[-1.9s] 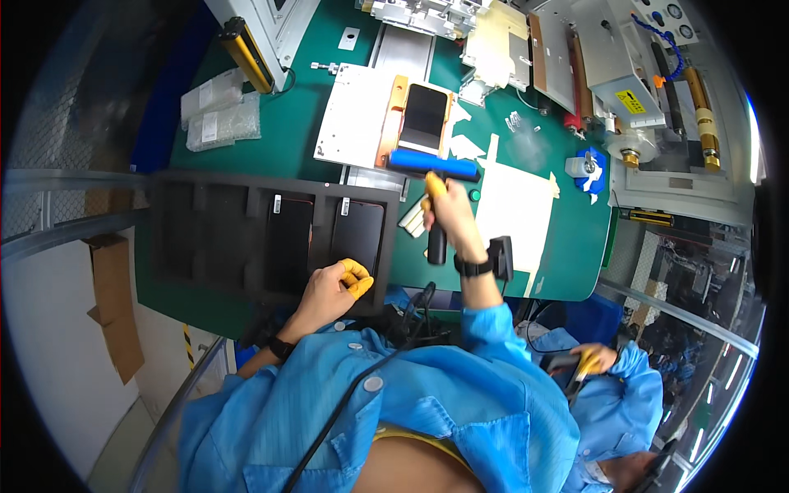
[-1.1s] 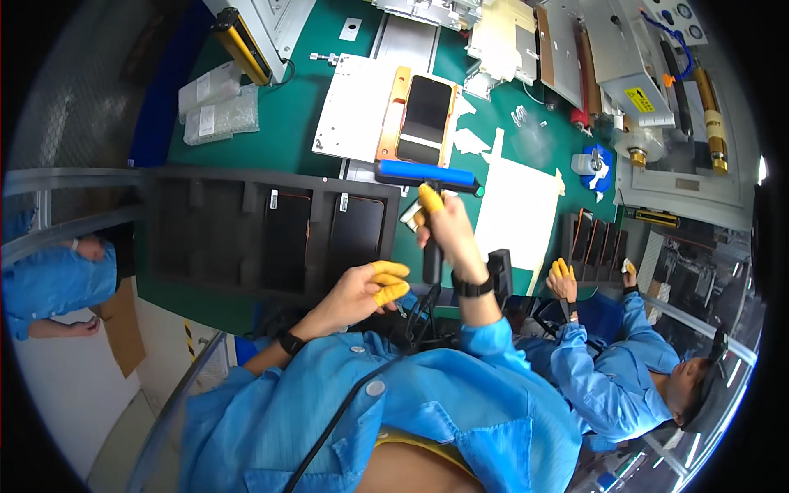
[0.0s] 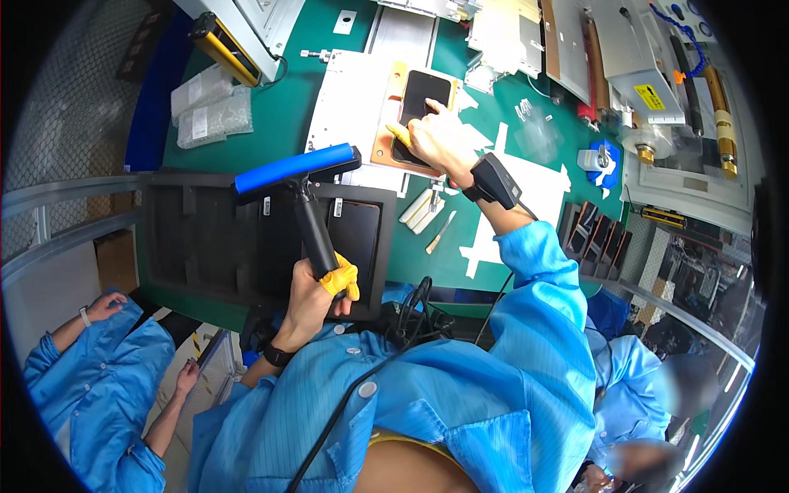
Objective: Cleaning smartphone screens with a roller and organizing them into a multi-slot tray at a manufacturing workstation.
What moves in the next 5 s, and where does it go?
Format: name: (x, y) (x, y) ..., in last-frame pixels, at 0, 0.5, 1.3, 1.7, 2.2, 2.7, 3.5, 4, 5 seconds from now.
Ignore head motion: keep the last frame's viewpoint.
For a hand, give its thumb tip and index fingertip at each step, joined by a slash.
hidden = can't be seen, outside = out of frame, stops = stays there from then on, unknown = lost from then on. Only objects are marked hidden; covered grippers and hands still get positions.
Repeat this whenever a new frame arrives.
blue roller with black handle: (301, 185) (363, 175) (464, 90) (485, 208) (509, 231) (484, 243) stops
black smartphone with orange edge: (423, 108) (423, 108) (423, 108) (423, 108) (423, 108) (423, 108) (423, 108) (425, 117) (216, 233)
left hand: (349, 268)/(353, 277) (394, 270)/(389, 272) (388, 294)/(387, 285) (389, 300)/(388, 291) (392, 306)/(396, 296) (381, 267)/(384, 262) (335, 157)/(334, 146) (399, 129)/(391, 105) (212, 248)/(202, 232)
right hand: (412, 135)/(417, 138) (363, 190)/(348, 199) (454, 76)/(445, 100) (485, 199)/(475, 212) (509, 227)/(498, 233) (482, 234)/(475, 235) (476, 233)/(468, 237) (468, 241)/(461, 245) (430, 221)/(433, 215)

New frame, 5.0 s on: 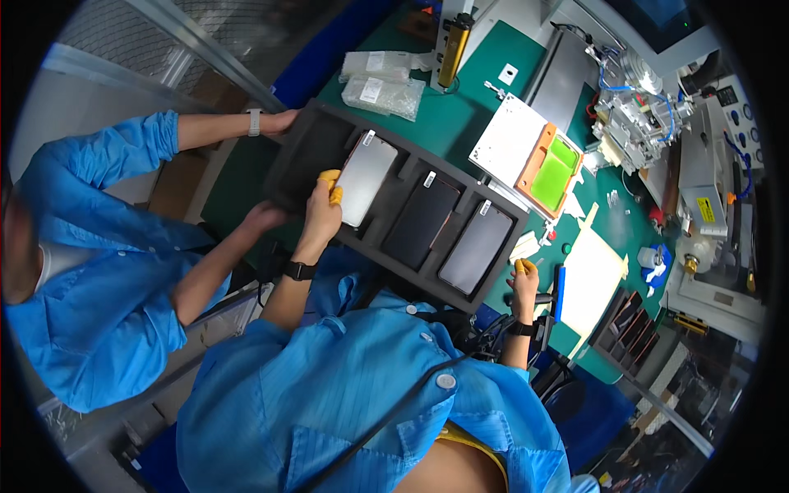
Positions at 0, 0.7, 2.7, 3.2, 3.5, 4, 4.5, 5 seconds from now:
black multi-slot foam tray: (624, 333) (627, 336) (515, 253) (409, 225) (396, 213) stops
black smartphone with orange edge: (649, 350) (649, 350) (589, 287) (481, 256) (460, 246) (455, 245) (547, 174) (548, 168)
black smartphone with orange edge: (644, 341) (644, 341) (559, 257) (440, 221) (427, 211) (434, 202) stops
black smartphone with orange edge: (636, 330) (636, 330) (514, 231) (394, 194) (387, 184) stops
black smartphone with orange edge: (627, 317) (627, 317) (469, 194) (353, 164) (350, 153) stops
left hand: (340, 193)/(338, 175) (480, 294)/(490, 285) (411, 201)/(413, 177) (311, 167)/(308, 154) (318, 159)/(317, 140) (420, 163)/(426, 147) (502, 183)/(510, 171) (555, 188)/(529, 148)
right hand: (518, 263)/(520, 261) (594, 314)/(597, 316) (596, 306)/(593, 301) (488, 276)/(496, 276) (474, 268)/(489, 255) (459, 251)/(473, 249) (564, 173)/(570, 179) (538, 302)/(535, 315)

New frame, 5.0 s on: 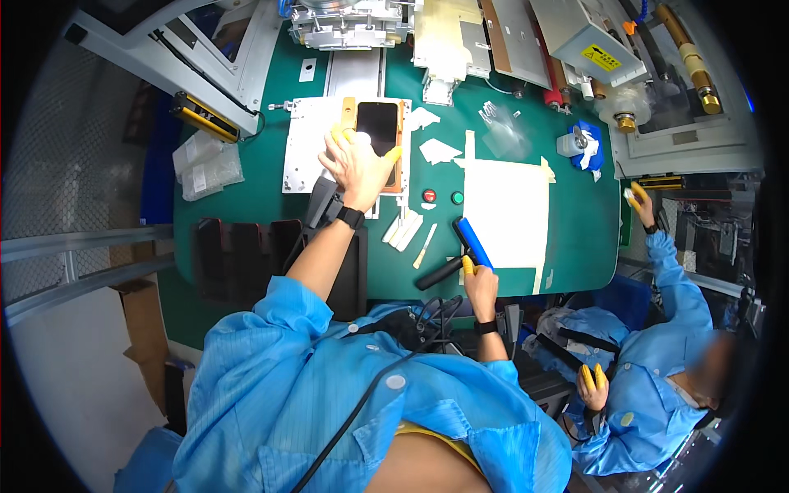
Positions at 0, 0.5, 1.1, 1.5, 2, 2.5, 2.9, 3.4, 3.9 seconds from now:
blue roller with black handle: (469, 248) (470, 251) (514, 232) (522, 211) (469, 208) (402, 198) (390, 171) (483, 226) (490, 247)
black smartphone with orange edge: (376, 139) (340, 128) (383, 141) stops
left hand: (400, 152)/(348, 133) (364, 138)/(312, 121) (404, 154)/(360, 136) (396, 152)/(356, 143) (313, 273)/(307, 270) (314, 273)/(306, 272) (329, 321)/(335, 305) (329, 318)/(335, 307) (321, 318)/(327, 302)
right hand: (465, 262)/(472, 274) (459, 247)/(454, 251) (517, 224)/(507, 234) (521, 204)/(511, 215) (471, 204)/(462, 217) (405, 194)/(404, 195) (389, 165)/(393, 179) (483, 219)/(479, 230) (489, 242)/(487, 246)

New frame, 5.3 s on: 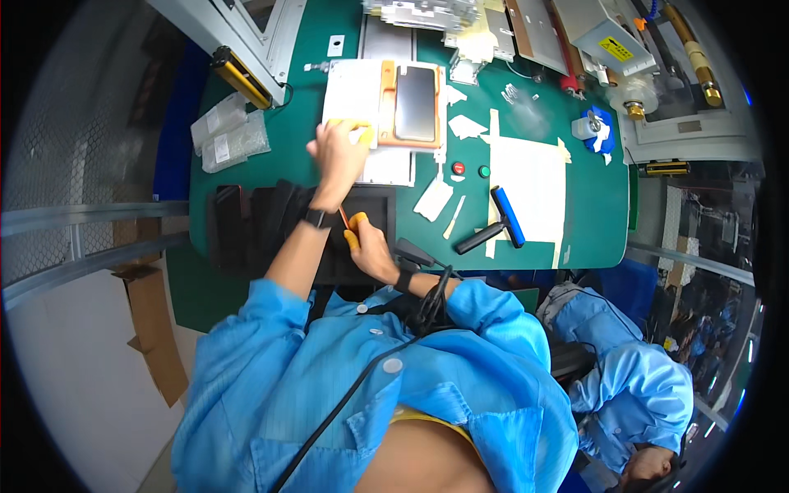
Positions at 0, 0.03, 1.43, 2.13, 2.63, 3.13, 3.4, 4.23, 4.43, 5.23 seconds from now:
blue roller with black handle: (502, 222) (502, 222) (505, 216) (442, 139) (447, 177) (523, 187) (509, 227) (495, 224) (501, 224) (508, 227)
black smartphone with orange edge: (415, 104) (415, 104) (357, 190) (322, 209) (327, 207) (362, 201) (365, 202) (361, 243) (368, 233) (366, 238)
black smartphone with orange edge: (344, 227) (348, 228) (412, 112) stops
left hand: (369, 137)/(363, 132) (379, 129)/(371, 124) (357, 195)/(351, 171) (324, 210)/(326, 194) (325, 200)/(332, 190) (314, 190)/(364, 178) (318, 191)/(367, 176) (354, 240)/(350, 225) (368, 250)/(342, 216) (274, 269)/(274, 257)
right hand: (352, 232)/(356, 224) (357, 233)/(360, 224) (502, 207)/(499, 211) (443, 129)/(443, 147) (453, 173)/(453, 186) (520, 190)/(519, 194) (511, 221)/(507, 226) (492, 222)/(496, 226) (492, 219)/(502, 224) (283, 226)/(292, 223)

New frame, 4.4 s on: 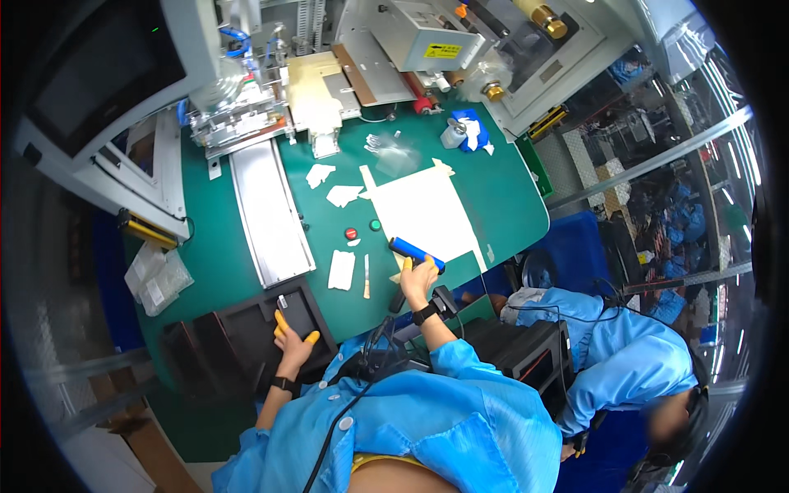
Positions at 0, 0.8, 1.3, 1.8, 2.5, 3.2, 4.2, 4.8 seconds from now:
blue roller with black handle: (415, 260) (423, 260) (423, 260) (423, 260) (418, 258) (311, 200) (410, 233) (429, 235)
black smartphone with orange edge: (289, 203) (289, 203) (289, 203) (257, 192) (257, 284) (242, 312) (251, 297) (258, 293)
black smartphone with orange edge: (216, 346) (216, 346) (269, 307) (316, 210) (284, 205) stops
left hand: (312, 334)/(277, 313) (237, 379)/(233, 369) (240, 265)/(237, 261) (274, 214)/(266, 206) (266, 288)/(256, 267) (251, 316)/(242, 298) (215, 301)/(249, 277) (219, 299)/(252, 268)
right hand: (407, 260)/(419, 258) (232, 340)/(239, 334) (303, 296)/(291, 282) (346, 215)/(342, 196) (416, 262)/(429, 275) (305, 199)/(316, 204) (404, 226)/(411, 236) (428, 232)/(433, 238)

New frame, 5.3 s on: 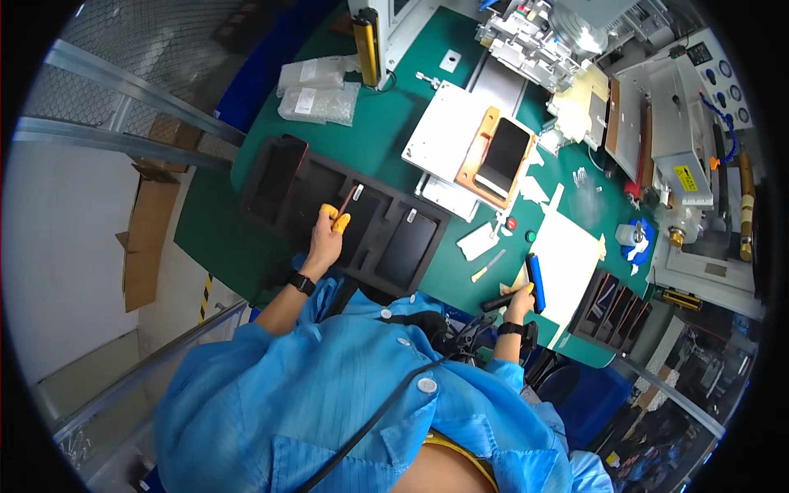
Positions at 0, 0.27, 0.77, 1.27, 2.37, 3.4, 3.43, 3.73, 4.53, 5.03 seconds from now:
blue roller with black handle: (529, 287) (534, 286) (531, 289) (531, 289) (531, 289) (551, 256) (552, 235) (529, 147) (537, 248) (562, 269)
black smartphone with orange edge: (348, 210) (371, 223) (388, 210) hidden hidden hidden hidden hidden hidden hidden
black smartphone with orange edge: (503, 158) (503, 158) (503, 158) (503, 158) (496, 148) (428, 194) (425, 195) (396, 193) (413, 186) (451, 198)
black smartphone with orange edge: (280, 171) (280, 171) (280, 171) (288, 168) (526, 228) (502, 161) stops
left hand: (346, 219)/(340, 216) (371, 246)/(351, 217) (366, 271)/(358, 249) (348, 264)/(341, 241) (488, 161)/(471, 148) (416, 199)/(421, 189) (416, 199)/(420, 189) (387, 201)/(392, 190) (379, 172)/(413, 186) (390, 175)/(446, 182)
right hand: (529, 284)/(521, 289) (535, 264)/(543, 264) (307, 189)/(312, 187) (292, 178)/(295, 178) (525, 238)/(535, 227) (544, 246)/(537, 246) (551, 230)/(543, 230) (519, 142)/(509, 163) (535, 248)/(529, 256) (559, 265)/(554, 269)

